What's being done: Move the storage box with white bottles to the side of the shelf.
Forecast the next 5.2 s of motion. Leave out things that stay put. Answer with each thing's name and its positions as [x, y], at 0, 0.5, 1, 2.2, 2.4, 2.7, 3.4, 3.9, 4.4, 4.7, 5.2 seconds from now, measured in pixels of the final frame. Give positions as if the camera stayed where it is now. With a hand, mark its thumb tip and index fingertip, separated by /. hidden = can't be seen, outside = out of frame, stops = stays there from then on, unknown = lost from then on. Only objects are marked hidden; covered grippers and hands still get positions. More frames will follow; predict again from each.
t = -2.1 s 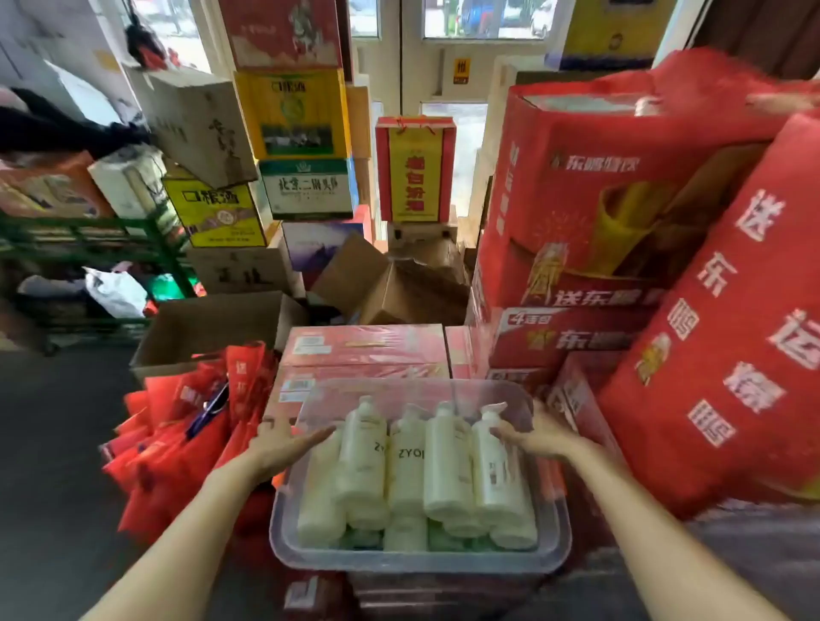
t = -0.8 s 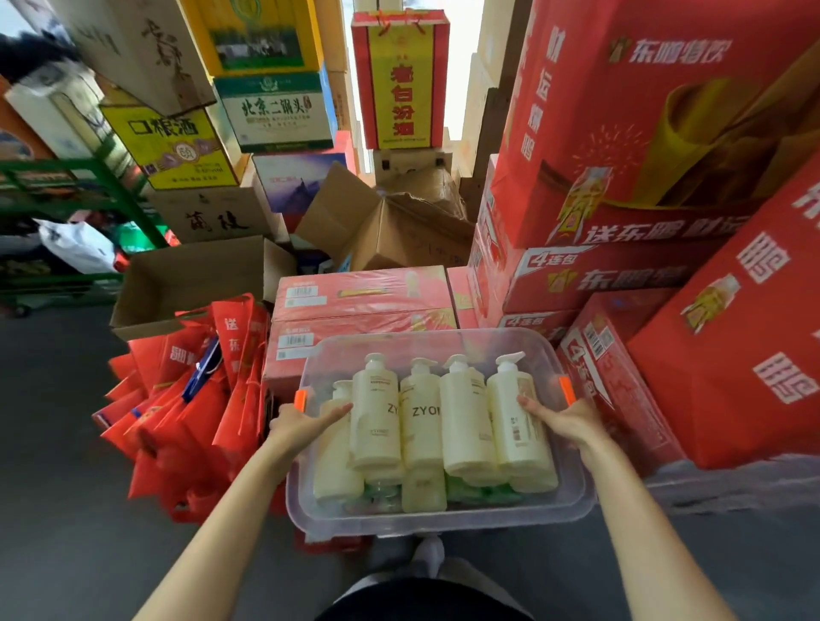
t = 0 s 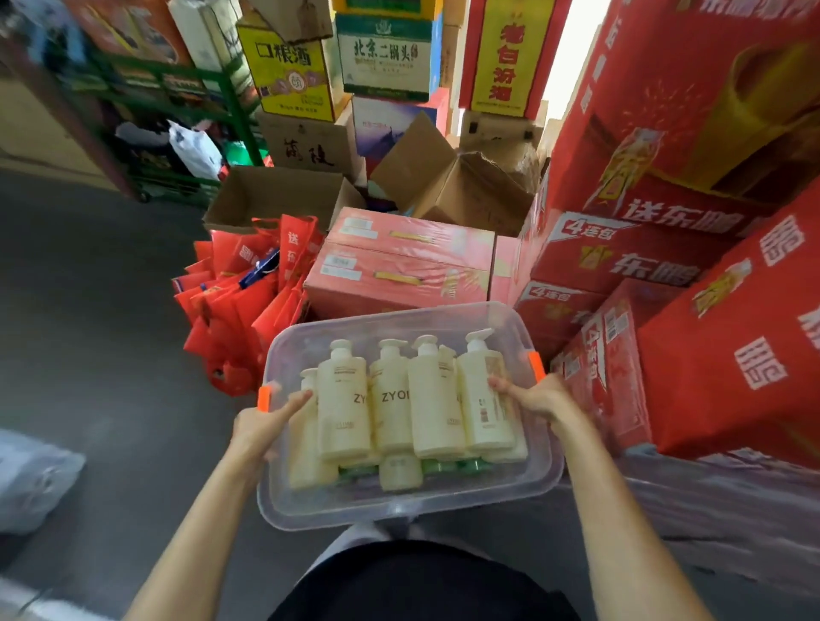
clear storage box of white bottles: [407, 414] [385, 505] [284, 564] outside outside outside outside outside outside outside outside
white ZYOME pump bottle: [343, 406] [300, 552] outside outside outside outside outside outside outside outside outside
left hand: [309, 392]/[287, 415] [245, 531]/[244, 562] [97, 583]/[110, 609] outside outside outside outside outside outside outside outside
right hand: [488, 377]/[530, 383] [436, 454]/[491, 439] [325, 524]/[373, 532] outside outside outside outside outside outside outside outside

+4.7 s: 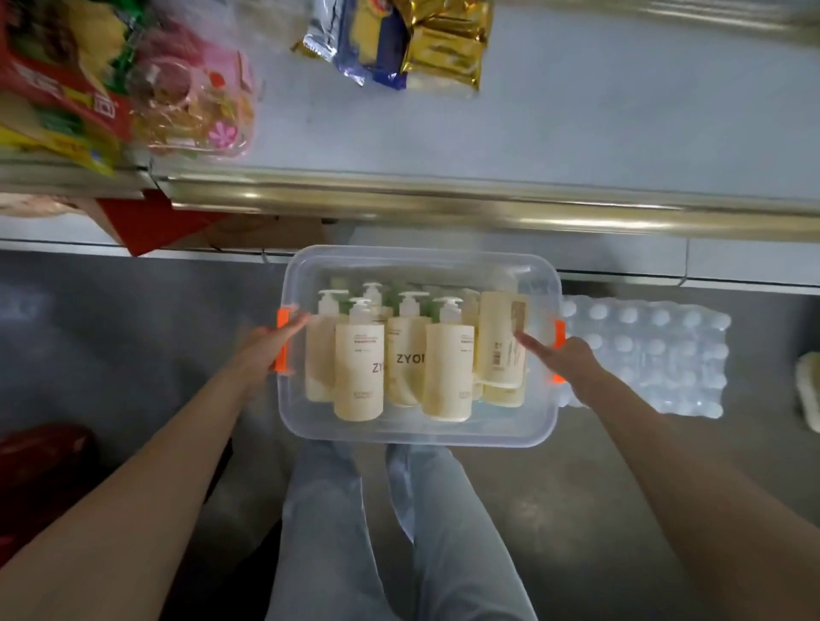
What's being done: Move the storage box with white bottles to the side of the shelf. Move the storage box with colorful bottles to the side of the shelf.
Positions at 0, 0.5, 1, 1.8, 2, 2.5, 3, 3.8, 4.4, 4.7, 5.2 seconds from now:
clear storage box of white bottles: [419, 346] [433, 333] [433, 333] hidden hidden hidden hidden hidden hidden hidden hidden
left hand: [310, 309]/[303, 336] [274, 314]/[230, 288] outside unknown
right hand: [517, 330]/[543, 354] [388, 297]/[445, 243] outside unknown

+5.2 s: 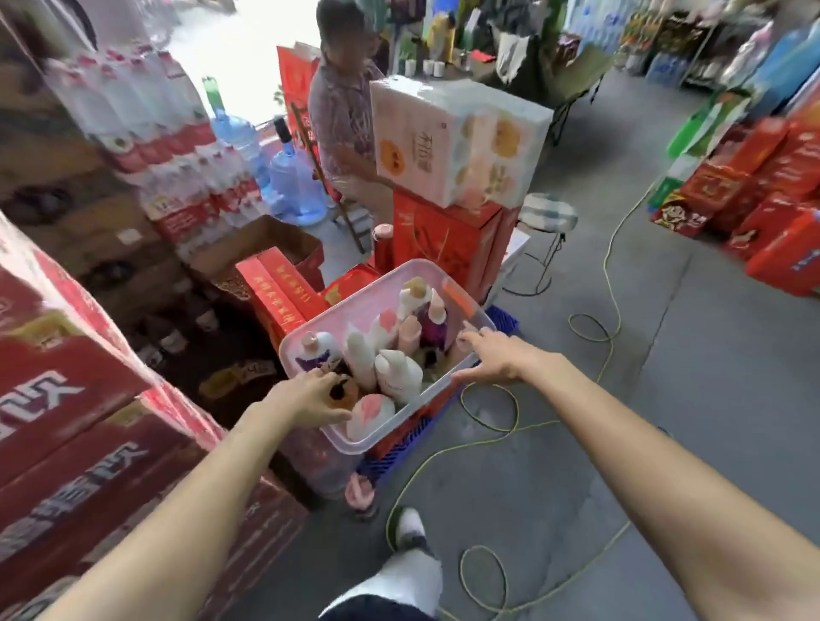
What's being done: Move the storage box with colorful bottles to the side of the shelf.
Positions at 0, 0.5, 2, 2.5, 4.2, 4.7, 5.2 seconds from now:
clear storage box of colorful bottles: [387, 355] [387, 355] [394, 353] [394, 350] [499, 450] outside outside
left hand: [355, 412]/[341, 375] [333, 387]/[279, 372] [316, 375]/[288, 410] [307, 373]/[307, 388] [462, 543]/[453, 565] outside outside
right hand: [449, 377]/[461, 336] [451, 318]/[450, 278] [442, 309]/[461, 283] [438, 302]/[462, 303] [508, 379]/[514, 362] [461, 519]/[472, 480] outside/[328, 605]

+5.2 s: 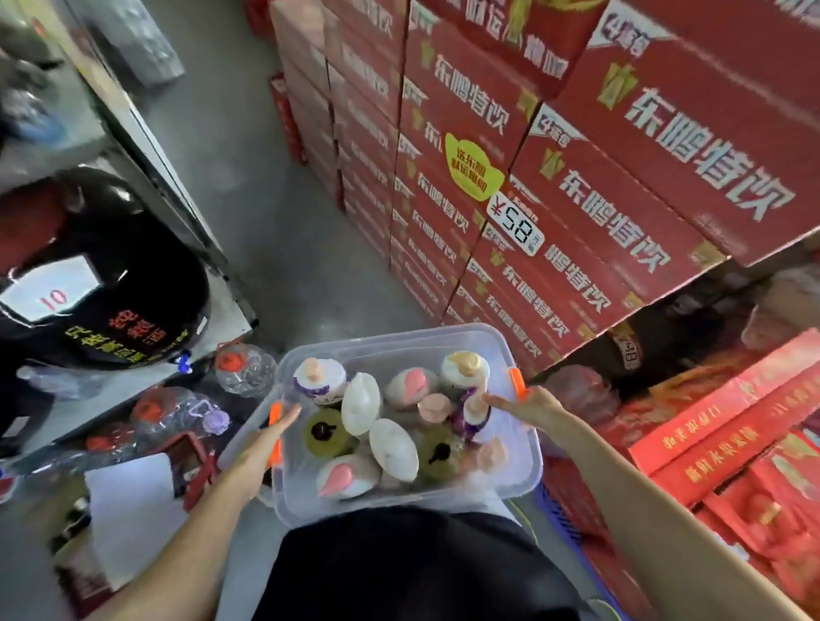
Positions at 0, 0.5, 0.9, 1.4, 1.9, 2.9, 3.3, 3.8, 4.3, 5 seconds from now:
clear storage box of colorful bottles: [404, 425] [376, 299] [345, 219] [262, 122] [207, 36] outside outside outside outside outside
left hand: [298, 406]/[299, 423] [288, 297]/[279, 341] [251, 201]/[257, 238] [176, 85]/[183, 133] outside/[140, 29] outside outside outside outside outside
right hand: [483, 390]/[512, 411] [429, 250]/[450, 260] [393, 179]/[412, 189] [299, 73]/[334, 106] [240, 1]/[269, 22] outside outside outside outside outside

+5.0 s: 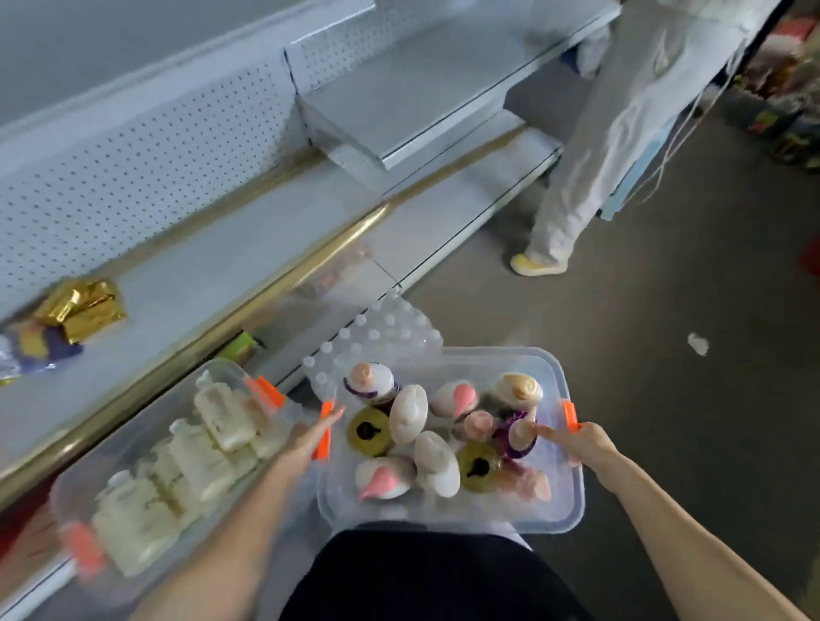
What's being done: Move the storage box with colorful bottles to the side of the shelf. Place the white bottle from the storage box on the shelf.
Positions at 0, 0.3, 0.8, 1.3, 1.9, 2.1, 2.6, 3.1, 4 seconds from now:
clear storage box of colorful bottles: [448, 439] [435, 399] [383, 343] [374, 322] [374, 326] [366, 320] stops
left hand: [346, 405]/[335, 422] [339, 399]/[339, 413] [289, 345]/[296, 366] [296, 329]/[302, 346] [311, 310]/[298, 340] [337, 303]/[323, 314] [363, 320]/[313, 320] [259, 530]/[198, 551] [63, 599]/[47, 607]
right hand: [531, 420]/[559, 439] [497, 345]/[520, 352] [417, 273]/[443, 285] [404, 258]/[422, 266] [403, 267]/[424, 269] [408, 261]/[418, 261] [400, 277]/[368, 255] [292, 436]/[267, 411] [131, 530]/[158, 496]

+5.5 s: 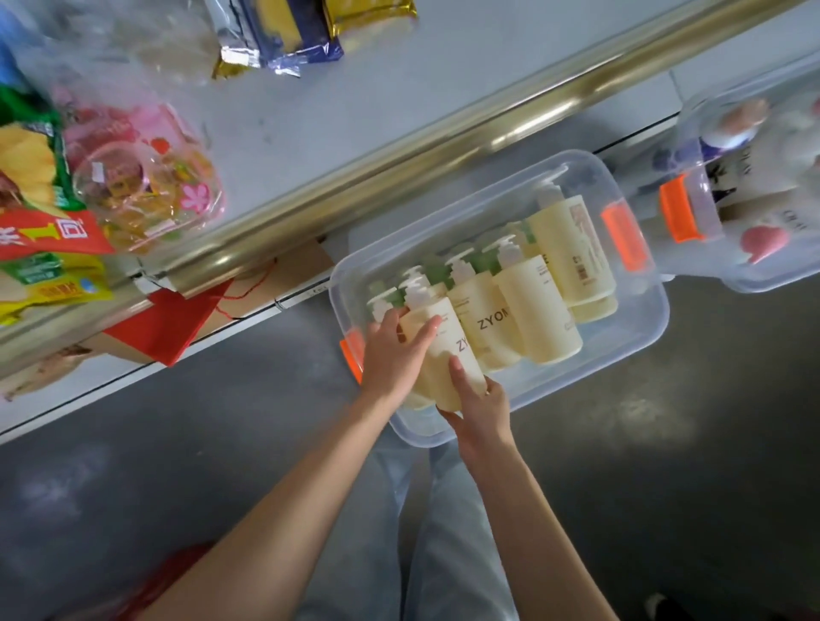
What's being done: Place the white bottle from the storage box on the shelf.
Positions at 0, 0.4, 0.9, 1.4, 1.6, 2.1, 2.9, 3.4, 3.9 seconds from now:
white ZYOME pump bottle: [442, 352] [432, 324] hidden hidden hidden hidden hidden hidden hidden
left hand: [447, 313]/[423, 313] [442, 287]/[400, 269] unknown

